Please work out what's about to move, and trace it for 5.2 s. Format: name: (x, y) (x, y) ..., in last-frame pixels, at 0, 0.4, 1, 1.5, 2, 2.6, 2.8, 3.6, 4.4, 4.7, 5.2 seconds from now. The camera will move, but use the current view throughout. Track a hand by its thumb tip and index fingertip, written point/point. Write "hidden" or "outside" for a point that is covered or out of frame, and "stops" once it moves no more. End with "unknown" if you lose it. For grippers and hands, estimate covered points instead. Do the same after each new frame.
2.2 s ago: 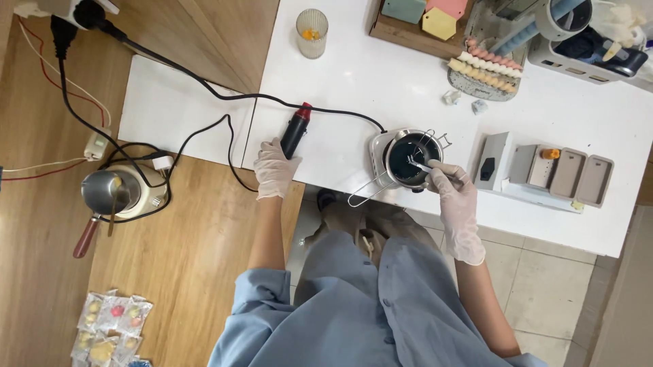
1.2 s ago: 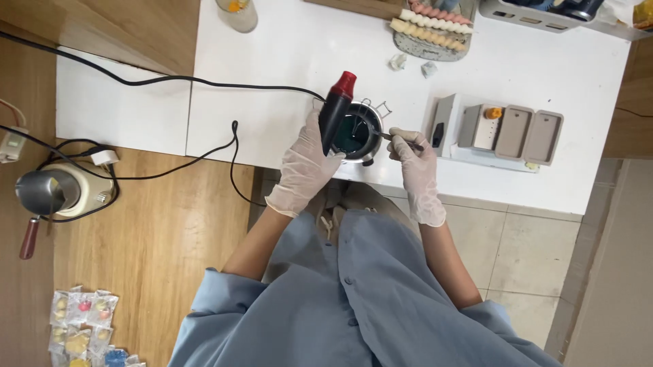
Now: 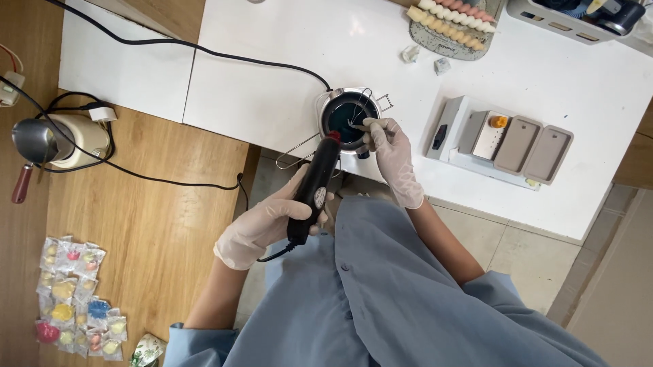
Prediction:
black heat gun with red nozzle: (314, 187) (319, 184) (315, 184) (314, 183) (337, 182) (361, 187) (357, 184) (344, 182) (344, 173) (329, 163) (330, 157)
curved metal tweezers: (363, 128) (359, 130) (355, 130) (353, 130) (367, 130) (385, 128) (384, 126) (377, 126) (385, 115) stops
left hand: (309, 213)/(325, 163) (308, 211)/(329, 163) (299, 207)/(324, 162) (300, 203)/(326, 161) (327, 202)/(342, 157) (354, 207)/(367, 165) (348, 202)/(366, 160) (330, 200)/(350, 158) (326, 186)/(357, 150) (309, 171)/(346, 144) (307, 167)/(348, 133)
right hand: (374, 124)/(365, 123) (370, 124)/(364, 127) (360, 125)/(356, 129) (360, 126)/(355, 128) (372, 128)/(367, 126) (389, 129)/(383, 123) (387, 127)/(384, 119) (382, 125)/(380, 119) (392, 114)/(386, 109) (390, 110)/(384, 105) (390, 108)/(386, 107)

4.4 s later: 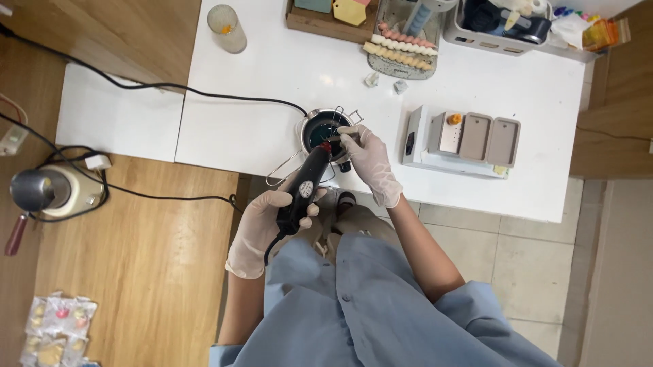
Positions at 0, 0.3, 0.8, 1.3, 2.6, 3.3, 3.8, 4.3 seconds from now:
black heat gun with red nozzle: (304, 188) (289, 181) (288, 175) (301, 175) (303, 179) stops
curved metal tweezers: (339, 138) (337, 134) (340, 137) (341, 124) (348, 137) stops
left hand: (286, 198)/(314, 166) (269, 186)/(304, 163) (267, 182)/(303, 153) (279, 184)/(315, 155) (286, 188)/(317, 159) (287, 189)/(318, 160) stops

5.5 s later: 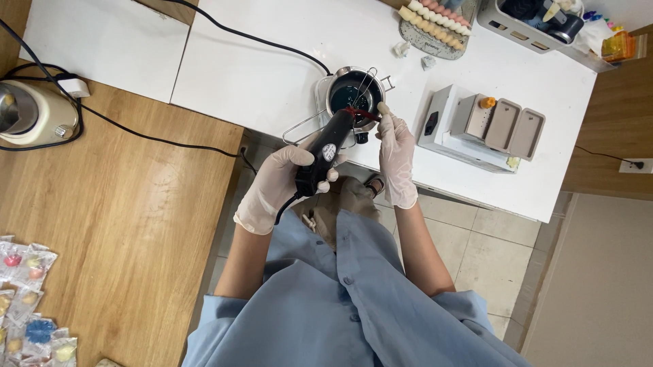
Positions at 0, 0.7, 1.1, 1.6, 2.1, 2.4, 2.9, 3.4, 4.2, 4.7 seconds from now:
black heat gun with red nozzle: (325, 151) (324, 139) (323, 136) (326, 140) (336, 157) (335, 151) (325, 141) (317, 138) (325, 138) (344, 131)
curved metal tweezers: (370, 115) (376, 117) (374, 117) (372, 112) (369, 115) (371, 116) (374, 117) (378, 118) (375, 113) (393, 115)
left hand: (309, 159)/(339, 129) (308, 147)/(338, 118) (307, 143)/(338, 114) (307, 148)/(339, 117) (317, 166)/(350, 141) (317, 159)/(348, 132) (305, 148)/(338, 123) (296, 145)/(332, 116) (309, 145)/(337, 117) (331, 138)/(359, 121)
right hand: (386, 117)/(380, 106) (390, 116)/(383, 106) (391, 117)/(382, 109) (384, 124)/(383, 112) (381, 125)/(384, 117) (382, 126)/(384, 118) (384, 127)/(386, 121) (385, 126)/(387, 122) (389, 127)/(391, 127) (401, 126)/(405, 127)

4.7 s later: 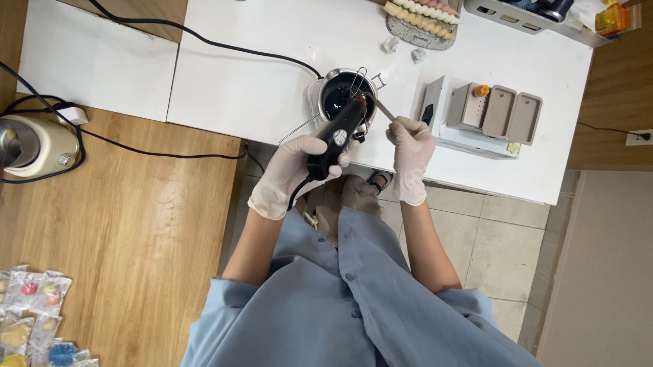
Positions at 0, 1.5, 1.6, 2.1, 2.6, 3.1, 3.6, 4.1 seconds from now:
black heat gun with red nozzle: (337, 137) (372, 125) (377, 126) (370, 139) (367, 141) (352, 153) (297, 139) (230, 135)
curved metal tweezers: (386, 111) (416, 105) (417, 103) (407, 97) (408, 97) (399, 96) (396, 100) (369, 119)
left hand: (324, 146)/(350, 125) (339, 131)/(369, 120) (339, 132)/(370, 119) (335, 146)/(363, 131) (329, 148)/(357, 135) (320, 156)/(350, 144) (246, 148)/(280, 121) (243, 154)/(232, 141)
right hand: (396, 121)/(399, 122) (428, 121)/(432, 121) (429, 119)/(431, 119) (420, 114)/(423, 113) (421, 113)/(423, 111) (413, 111)/(417, 108) (411, 114)/(415, 112) (392, 136)/(388, 132)

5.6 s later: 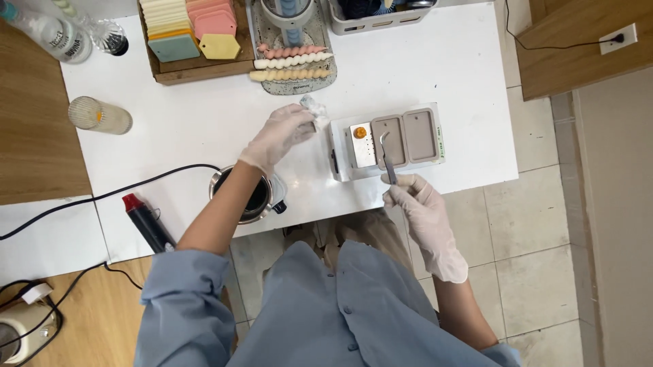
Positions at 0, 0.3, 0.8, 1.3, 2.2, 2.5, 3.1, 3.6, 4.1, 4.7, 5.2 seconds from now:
curved metal tweezers: (389, 164) (323, 157) (310, 179) (311, 201) (342, 202) (335, 207) (322, 209) (319, 208) (322, 213) (281, 237) (224, 302)
crumpled white tissue: (317, 118) (291, 144) (286, 168) (287, 179) (255, 190) (290, 184) (294, 186) (287, 186) (279, 197) (236, 234) (158, 332)
left hand: (312, 114)/(315, 113) (290, 151)/(298, 141) (287, 178)/(294, 162) (296, 179)/(302, 178) (264, 191)/(273, 180) (292, 191)/(299, 177) (301, 189)/(309, 182) (295, 186)/(304, 183) (285, 198)/(288, 190) (257, 228)/(258, 225) (186, 301)/(183, 310)
right hand: (394, 190)/(385, 181) (341, 179)/(339, 166) (325, 198)/(325, 189) (322, 215)/(320, 212) (353, 229)/(353, 213) (350, 228)/(354, 236) (340, 233)/(335, 229) (337, 232)/(346, 242) (343, 232)/(345, 238) (299, 254)/(303, 257) (251, 308)/(252, 302)

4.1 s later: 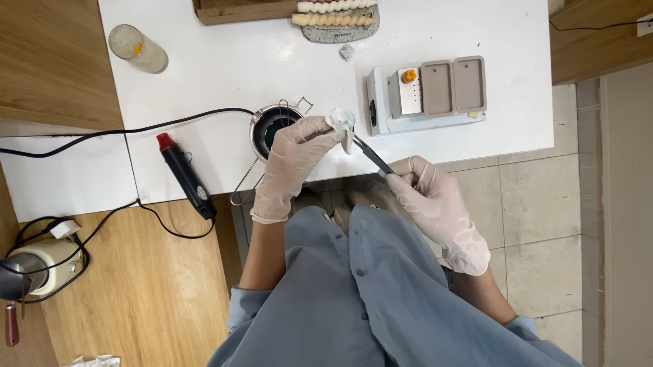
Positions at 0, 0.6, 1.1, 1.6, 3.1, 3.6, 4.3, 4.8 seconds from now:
curved metal tweezers: (372, 156) (328, 176) (263, 233) (305, 253) (566, 13) (516, 26) (471, 44) (466, 48)
crumpled white tissue: (343, 123) (297, 155) (217, 238) (262, 264) (351, 49) (324, 41) (362, 37) (362, 37)
left hand: (338, 134)/(341, 128) (306, 161)/(308, 158) (233, 222)/(229, 230) (280, 252)/(270, 254) (349, 54)/(339, 59) (322, 51)/(312, 57) (403, 108)/(393, 90) (419, 86)/(410, 68)
right hand: (393, 177)/(393, 184) (346, 193)/(348, 198) (292, 240)/(292, 236) (331, 257)/(327, 248) (564, 47)/(564, 37) (518, 50)/(520, 43) (476, 57)/(476, 47) (480, 60)/(474, 48)

